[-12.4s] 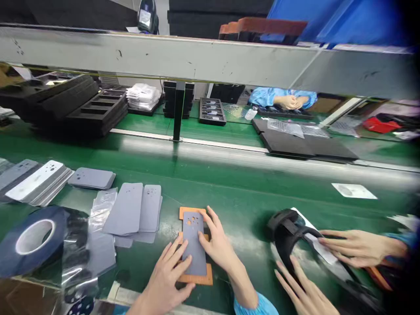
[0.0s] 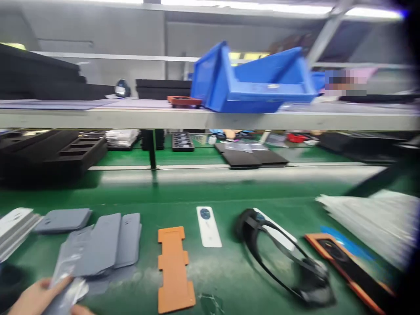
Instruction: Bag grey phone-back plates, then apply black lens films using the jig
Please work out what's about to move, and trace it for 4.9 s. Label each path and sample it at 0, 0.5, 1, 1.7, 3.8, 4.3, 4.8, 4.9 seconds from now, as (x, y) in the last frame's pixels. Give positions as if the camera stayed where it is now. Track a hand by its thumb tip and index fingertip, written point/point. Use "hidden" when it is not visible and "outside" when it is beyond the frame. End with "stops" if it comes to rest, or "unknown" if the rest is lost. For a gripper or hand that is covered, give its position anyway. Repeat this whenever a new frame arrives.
stack of bagged grey phone-back plates: hidden hidden (63, 285) outside outside outside outside outside

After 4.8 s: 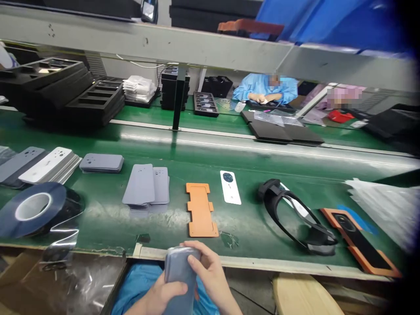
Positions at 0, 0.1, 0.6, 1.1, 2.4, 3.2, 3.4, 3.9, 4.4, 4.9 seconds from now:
stack of bagged grey phone-back plates: (179, 280) (180, 281) (168, 292) (162, 288) hidden (150, 258) (144, 265) (157, 267) (148, 273) (147, 281)
grey phone-back plate: hidden hidden hidden (166, 288) (160, 186) (156, 186) stops
bunch of empty clear plastic bags: hidden hidden hidden hidden hidden hidden hidden (170, 244) (190, 253) (181, 264)
left hand: (189, 282)/(193, 279) (189, 296)/(192, 277) (179, 287)/(185, 291) (172, 287)/(184, 287) unknown
right hand: (188, 257)/(182, 246) (186, 258)/(183, 243) (173, 269)/(176, 249) (175, 254)/(174, 247) (158, 167)/(159, 164) (140, 188)/(150, 176) (162, 199)/(163, 189) (170, 241)/(175, 219) (188, 224)/(184, 223) (160, 244)/(163, 238)

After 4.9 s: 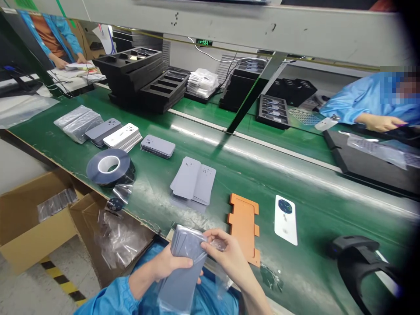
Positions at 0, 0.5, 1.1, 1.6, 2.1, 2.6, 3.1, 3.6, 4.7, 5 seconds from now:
stack of bagged grey phone-back plates: (182, 270) (177, 265) (182, 247) (182, 246) (185, 251) (185, 264) (181, 261) (180, 254) (185, 258) (185, 262)
grey phone-back plate: (184, 270) (191, 246) (205, 186) (204, 184) (204, 184) (204, 184) (204, 184) hidden hidden hidden
grey phone-back plate: hidden hidden hidden hidden (187, 254) (187, 264) (188, 251) (208, 187) (204, 185) (204, 185)
bunch of empty clear plastic bags: (222, 277) (226, 256) (223, 194) (222, 245) (221, 247) (227, 279) (229, 269) (225, 196) (217, 278) (230, 270)
left hand: (195, 265)/(198, 256) (191, 256)/(195, 251) (187, 241)/(192, 243) (190, 233)/(196, 239) (192, 233)/(197, 239) (198, 254)/(199, 242) (195, 249)/(195, 242) (191, 244)/(193, 240) (193, 236)/(195, 234) (193, 243)/(191, 235)
right hand: (201, 243)/(203, 239) (209, 221)/(206, 219) (211, 170)/(211, 168) (207, 210)/(206, 205) (234, 226)/(229, 220) (201, 237)/(208, 234) (203, 222)/(203, 227) (215, 168)/(214, 170) (210, 229)/(205, 235) (238, 223)/(234, 239)

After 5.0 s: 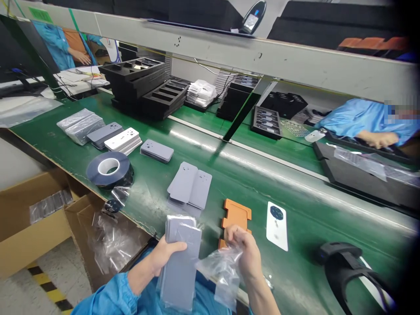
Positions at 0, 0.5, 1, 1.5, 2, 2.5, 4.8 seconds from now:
stack of bagged grey phone-back plates: (180, 263) (179, 268) (179, 272) (177, 265) (169, 259) (168, 252) (182, 242)
grey phone-back plate: (182, 267) (181, 272) (181, 275) (185, 260) (205, 194) (202, 188) hidden
bunch of empty clear plastic bags: (222, 271) (220, 290) (217, 295) (220, 278) (222, 204) (212, 198) (202, 243)
left hand: (188, 245)/(187, 237) (190, 255)/(188, 240) (191, 261)/(188, 241) (188, 254)/(188, 238) (181, 250)/(183, 246) (179, 245)/(181, 242) (185, 261)/(185, 235)
right hand: (231, 226)/(226, 241) (196, 243)/(200, 248) (194, 250)/(201, 252) (201, 227)/(207, 243) (214, 176)/(213, 180) (213, 172)/(212, 172) (192, 226)/(193, 229)

